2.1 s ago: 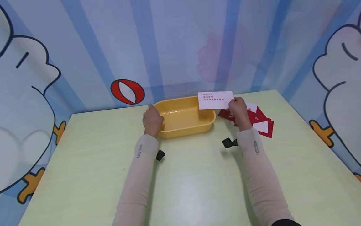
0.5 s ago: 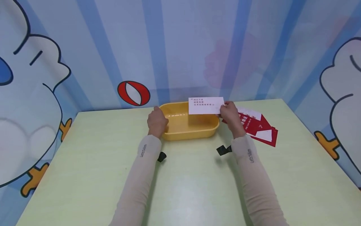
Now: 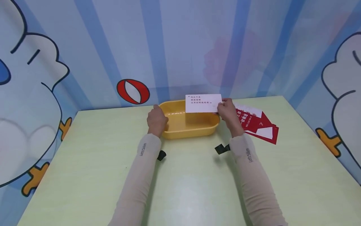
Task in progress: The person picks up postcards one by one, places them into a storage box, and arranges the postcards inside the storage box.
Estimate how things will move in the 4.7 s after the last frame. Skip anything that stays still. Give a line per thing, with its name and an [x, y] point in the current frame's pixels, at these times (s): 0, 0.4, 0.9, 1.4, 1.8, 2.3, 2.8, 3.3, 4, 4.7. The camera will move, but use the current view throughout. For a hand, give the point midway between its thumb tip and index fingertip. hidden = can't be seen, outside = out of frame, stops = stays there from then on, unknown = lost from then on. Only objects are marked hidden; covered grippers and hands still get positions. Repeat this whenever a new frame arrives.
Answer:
white postcard with red text: [204, 104] [199, 103] [194, 104] [192, 107] [191, 110] [190, 115] stops
right hand: [217, 103] [213, 102] [208, 103] [205, 105] [203, 106] [202, 107] [201, 109] [199, 113] stops

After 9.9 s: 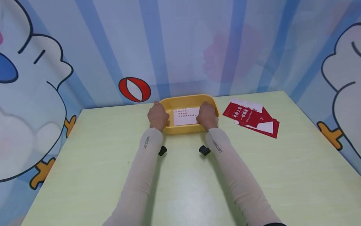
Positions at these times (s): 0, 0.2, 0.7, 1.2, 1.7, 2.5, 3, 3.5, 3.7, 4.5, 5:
right hand: [200, 112] [200, 113] [199, 112] [199, 111] [199, 109] [197, 106] [197, 104] [198, 102] [199, 101] [216, 96] [227, 100]

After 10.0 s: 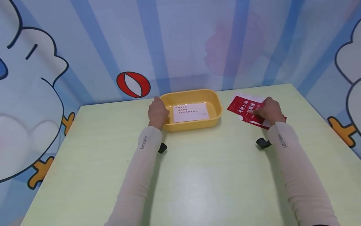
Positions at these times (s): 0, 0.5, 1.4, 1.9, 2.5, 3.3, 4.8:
red postcard with white text: [248, 109] [248, 110] [248, 109] [248, 107] [245, 103] [247, 99] [225, 98]
right hand: [251, 109] [251, 109] [250, 109] [252, 105] [256, 100] [255, 98] [234, 96]

